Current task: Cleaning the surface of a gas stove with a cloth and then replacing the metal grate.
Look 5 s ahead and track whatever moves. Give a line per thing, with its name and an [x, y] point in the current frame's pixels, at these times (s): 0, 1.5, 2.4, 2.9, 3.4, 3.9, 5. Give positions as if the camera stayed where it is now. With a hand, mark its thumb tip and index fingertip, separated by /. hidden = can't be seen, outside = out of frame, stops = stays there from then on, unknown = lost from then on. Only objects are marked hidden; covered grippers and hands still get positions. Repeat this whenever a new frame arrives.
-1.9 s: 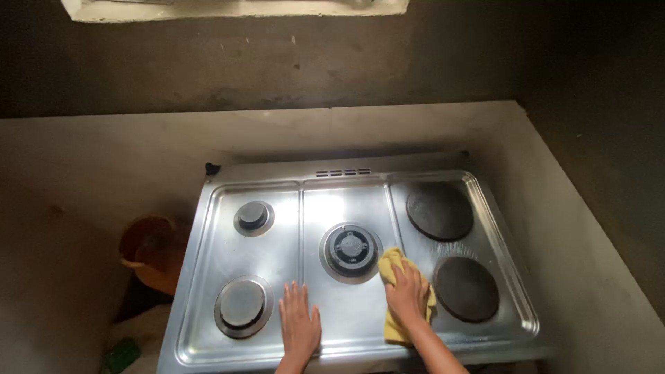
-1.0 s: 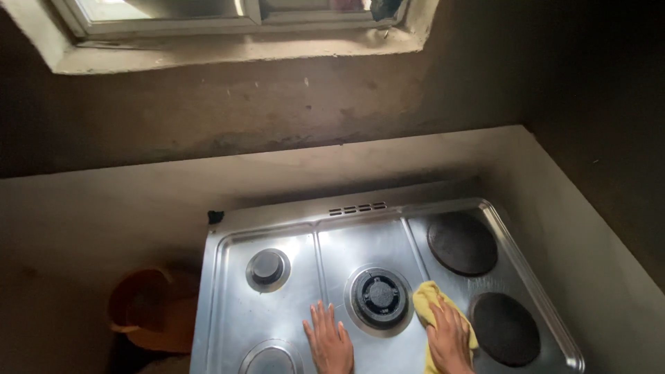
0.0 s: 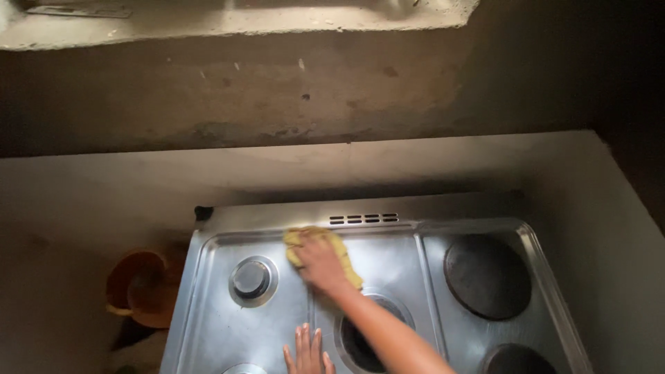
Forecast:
yellow cloth: [320, 257] [440, 366] outside [299, 323] outside outside [422, 309]
left hand: [325, 350]/[314, 327] [318, 344]/[309, 321] [310, 373]/[314, 353] outside outside/[284, 370] outside/[314, 355] [324, 350]/[320, 328]
right hand: [303, 267]/[295, 245] outside/[429, 358] outside [279, 317]/[285, 292] outside/[288, 361] outside [410, 300]/[411, 276]

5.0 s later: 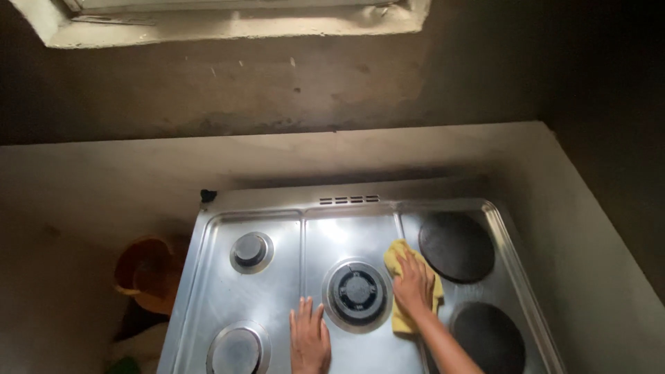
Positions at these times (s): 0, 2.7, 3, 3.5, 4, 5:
yellow cloth: [412, 284] [317, 214] [387, 229] [421, 310] [377, 348] [323, 345]
left hand: [323, 322]/[319, 303] [339, 315]/[334, 297] [333, 318]/[329, 298] [332, 319]/[330, 302] [310, 352]/[308, 334] [228, 368]/[231, 351]
right hand: [401, 276]/[401, 255] [304, 218]/[299, 201] [372, 236]/[370, 217] [404, 305]/[408, 281] [366, 370]/[358, 338] [308, 349]/[295, 329]

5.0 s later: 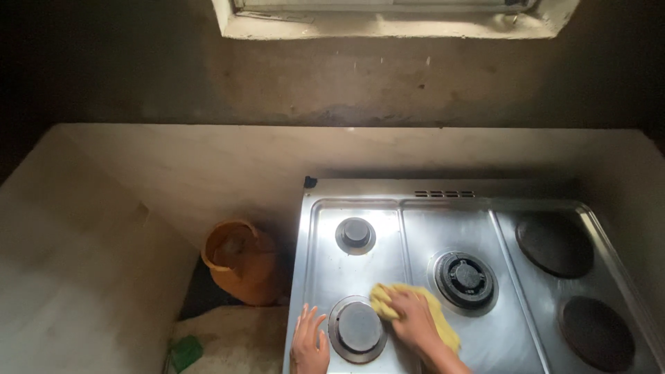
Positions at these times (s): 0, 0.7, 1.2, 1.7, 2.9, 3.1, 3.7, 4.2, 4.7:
yellow cloth: [414, 316] [373, 284] [393, 283] [430, 364] [326, 280] [348, 265] [411, 296] [416, 275] [411, 201]
left hand: [320, 332]/[322, 316] [307, 334]/[310, 318] [305, 336]/[306, 318] [305, 328]/[307, 310] [283, 344]/[285, 330] [305, 332]/[307, 314] [314, 309]/[314, 285] [321, 273]/[320, 257] [324, 287]/[325, 270]
right hand: [398, 319]/[384, 301] [361, 293]/[345, 275] [376, 283]/[371, 261] [415, 373]/[398, 354] [316, 270]/[316, 248] [336, 264]/[326, 248] [395, 294]/[392, 270] [402, 269]/[402, 247] [395, 192]/[405, 178]

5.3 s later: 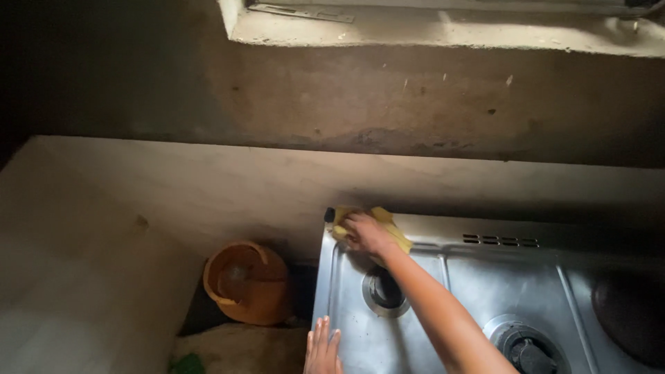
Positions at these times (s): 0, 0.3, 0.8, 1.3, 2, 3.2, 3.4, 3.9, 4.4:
yellow cloth: [369, 233] [355, 242] [340, 288] [372, 337] [436, 313] outside [420, 366] outside outside
left hand: [337, 356]/[336, 331] [334, 354]/[336, 330] [330, 346]/[322, 317] [329, 345]/[324, 318] [324, 351]/[326, 324] [321, 349]/[320, 322] [322, 350]/[321, 323] [327, 346]/[324, 319] outside/[459, 353]
right hand: [347, 238]/[344, 223] [332, 230]/[335, 218] [329, 273]/[333, 256] [354, 353]/[344, 328] [412, 296]/[420, 279] outside/[438, 365] [399, 360]/[396, 331] outside outside

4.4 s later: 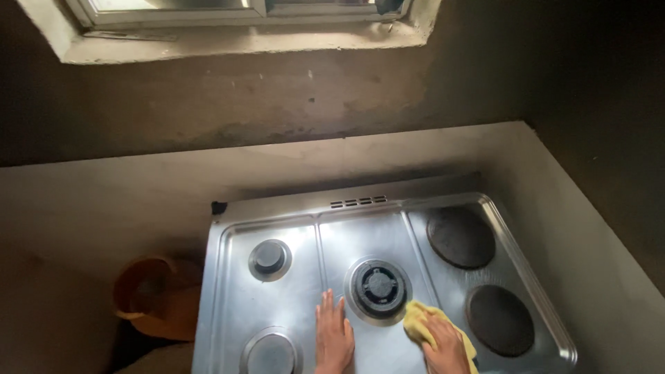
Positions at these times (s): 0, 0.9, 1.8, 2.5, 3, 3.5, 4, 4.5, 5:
yellow cloth: [439, 335] [343, 239] [418, 251] [421, 352] [353, 349] [336, 342] outside outside outside
left hand: [345, 321]/[339, 298] [347, 326]/[337, 305] [340, 322]/[333, 301] [339, 315]/[331, 295] [311, 354]/[304, 326] [256, 370]/[246, 346] outside/[247, 353] outside outside
right hand: [425, 342]/[422, 318] [330, 249]/[320, 232] [403, 245]/[410, 226] [402, 367]/[395, 336] [333, 348]/[331, 319] [318, 349]/[307, 322] outside outside outside

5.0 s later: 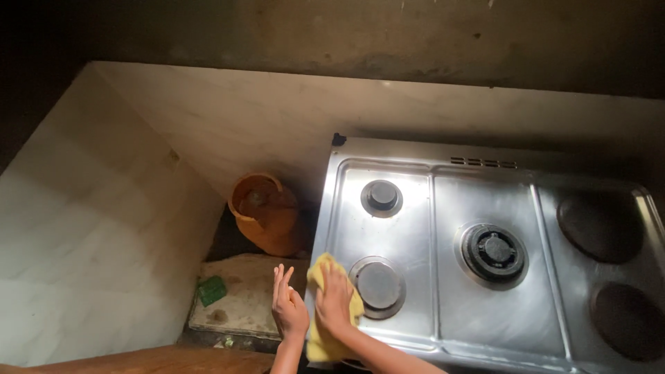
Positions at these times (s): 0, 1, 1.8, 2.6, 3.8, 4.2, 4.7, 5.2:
yellow cloth: [331, 305] [412, 324] [492, 305] [541, 277] [488, 166] [529, 188] [543, 265] [530, 212]
left hand: [288, 289]/[291, 267] [370, 274]/[382, 255] [431, 281]/[436, 260] [438, 251]/[433, 232] [430, 249]/[429, 230] [429, 247]/[428, 228] [432, 242]/[430, 224] [441, 241]/[439, 223]
right hand: [320, 289]/[325, 263] [394, 352]/[372, 332] [465, 300]/[463, 273] [519, 266]/[517, 242] [466, 168]/[462, 149] [511, 180]/[521, 159] [524, 267]/[532, 238] [514, 204]/[517, 184]

